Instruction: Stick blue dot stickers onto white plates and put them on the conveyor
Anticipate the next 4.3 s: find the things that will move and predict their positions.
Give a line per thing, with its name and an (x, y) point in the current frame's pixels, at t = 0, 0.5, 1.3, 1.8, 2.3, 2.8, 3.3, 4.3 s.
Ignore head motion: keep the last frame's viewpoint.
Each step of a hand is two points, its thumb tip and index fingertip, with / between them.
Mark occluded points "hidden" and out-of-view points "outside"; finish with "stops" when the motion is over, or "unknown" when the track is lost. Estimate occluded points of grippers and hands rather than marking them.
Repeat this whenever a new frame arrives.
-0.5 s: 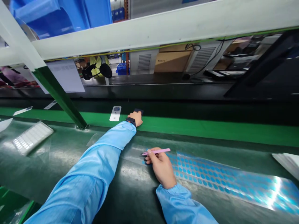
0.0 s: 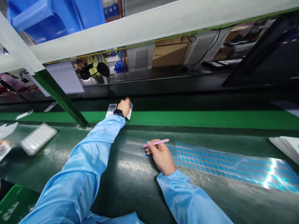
white plate: (129, 110) (120, 159) (127, 170) (127, 170) (129, 171) stops
pink tweezers: (156, 143) (156, 142) (154, 142) (154, 142) (151, 143) (143, 146) (144, 147) (147, 150)
blue dot sticker: hidden hidden hidden (143, 153) (140, 154) (132, 160) stops
left hand: (128, 107)/(128, 102) (113, 157)/(114, 149) (131, 171)/(131, 160) (131, 170)/(130, 160) (133, 173)/(131, 160) (133, 176)/(132, 163) stops
right hand: (146, 140)/(148, 144) (146, 140)/(149, 143) (143, 144)/(150, 147) (142, 144)/(149, 148) (142, 144)/(148, 148) (132, 149)/(138, 154) (134, 150)/(138, 154) (135, 150)/(140, 155)

